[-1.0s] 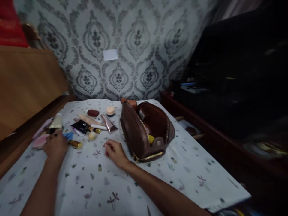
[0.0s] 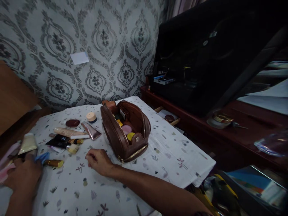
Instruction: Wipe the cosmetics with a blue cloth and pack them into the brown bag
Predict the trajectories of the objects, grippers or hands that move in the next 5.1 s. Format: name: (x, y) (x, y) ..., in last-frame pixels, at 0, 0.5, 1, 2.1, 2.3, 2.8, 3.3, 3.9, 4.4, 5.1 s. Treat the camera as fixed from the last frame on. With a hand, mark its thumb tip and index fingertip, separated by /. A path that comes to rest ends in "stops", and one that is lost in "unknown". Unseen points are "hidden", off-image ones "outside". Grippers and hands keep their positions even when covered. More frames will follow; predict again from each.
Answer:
blue cloth: (42, 158) (43, 157) (42, 156) (63, 185) (49, 184) (70, 171) (70, 173) (78, 151) (94, 169) (82, 159)
foundation bottle with black cap: hidden hidden hidden (84, 164) (82, 159) (83, 156) (84, 159) (90, 159) (90, 150) (93, 155)
left hand: (39, 160)/(34, 155) (35, 158)/(30, 156) (30, 158)/(30, 155) (69, 172)/(75, 156) (50, 169)/(58, 158) (73, 155)/(76, 151) (75, 157)/(76, 154) (80, 161)/(79, 146) (90, 177)/(98, 170) (78, 166)/(83, 154)
right hand: (88, 158)/(86, 162) (86, 156)/(86, 161) (82, 158)/(86, 163) (80, 173)/(76, 163) (76, 169)/(77, 159) (79, 165)/(82, 156) (76, 169)/(78, 155) (83, 150)/(84, 157) unknown

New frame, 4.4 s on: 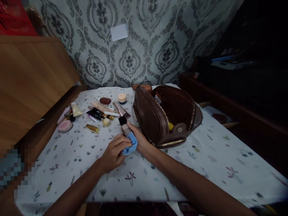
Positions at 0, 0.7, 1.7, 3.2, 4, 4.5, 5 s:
blue cloth: (131, 144) (119, 132) (127, 145) (112, 147) (108, 146) (117, 150) (115, 152)
foundation bottle with black cap: (125, 127) (124, 132) (122, 130) (121, 149) (118, 145) (121, 134) (119, 135)
left hand: (127, 149)/(134, 147) (115, 137)/(120, 128) (123, 148)/(131, 145) (113, 133)/(115, 139) (111, 131)/(114, 133) (116, 132)/(118, 128) (118, 136)/(118, 133)

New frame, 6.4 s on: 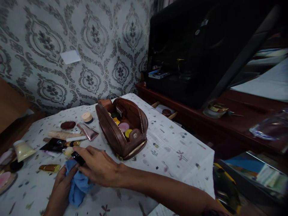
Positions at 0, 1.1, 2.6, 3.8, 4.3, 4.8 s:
blue cloth: (78, 185) (81, 186) (83, 181) hidden (83, 177) (83, 180)
foundation bottle with black cap: (79, 159) (119, 107) (120, 109) (121, 112) stops
left hand: (83, 166)/(76, 161) (86, 164)/(86, 161) (90, 166)/(89, 162) unknown
right hand: (78, 169)/(72, 147) (118, 105)/(120, 92) (124, 115)/(119, 107) (126, 113)/(120, 113) (126, 113)/(121, 113) (140, 98)/(128, 97)

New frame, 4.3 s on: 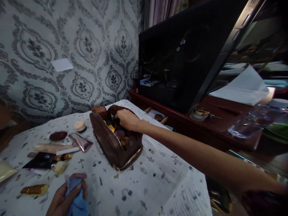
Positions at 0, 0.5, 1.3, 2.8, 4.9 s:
blue cloth: (76, 197) (76, 200) (76, 208) (75, 203) (74, 206)
left hand: (83, 180)/(84, 178) (84, 180)/(83, 177) (82, 181)/(82, 177) (77, 177)/(79, 174) (78, 179)/(78, 176)
right hand: (121, 120)/(116, 121) (134, 106)/(123, 106) (89, 181)/(81, 192) (86, 175)/(80, 182) unknown

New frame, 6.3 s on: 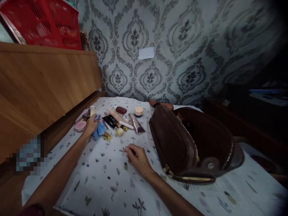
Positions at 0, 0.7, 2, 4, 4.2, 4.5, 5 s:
blue cloth: (99, 128) (103, 127) (95, 128) hidden (88, 138) (91, 143) (108, 161)
round pink compact: (81, 126) (81, 126) (81, 126) hidden hidden hidden (121, 165)
small pale yellow jar: (119, 132) (122, 145) (121, 136) stops
cream squeeze tube: (93, 111) (93, 111) (93, 110) (99, 113) stops
left hand: (99, 120)/(101, 117) (103, 119)/(107, 117) (101, 117)/(99, 113) unknown
right hand: (125, 148)/(128, 156) (124, 149)/(126, 157) (125, 152)/(121, 146) (124, 155)/(121, 154) (126, 155)/(121, 153) (126, 154)/(120, 153) (112, 176)/(118, 161)

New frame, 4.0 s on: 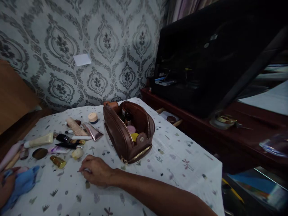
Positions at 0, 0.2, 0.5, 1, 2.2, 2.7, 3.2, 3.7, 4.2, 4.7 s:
blue cloth: hidden (23, 185) (30, 190) (59, 196) (77, 159) (43, 160) (81, 161) (74, 165) (76, 170) (78, 174)
round pink compact: hidden hidden hidden (78, 188) (78, 178) (78, 174) (85, 168) (82, 169) (85, 169) (88, 166)
right hand: (82, 174)/(77, 175) (83, 172)/(78, 174) (83, 171)/(76, 175) (67, 210)/(74, 187) (77, 194)/(76, 171) (77, 190)/(77, 167) (79, 181)/(83, 165) (78, 183)/(81, 162) (78, 184)/(82, 163) (79, 180)/(81, 160)

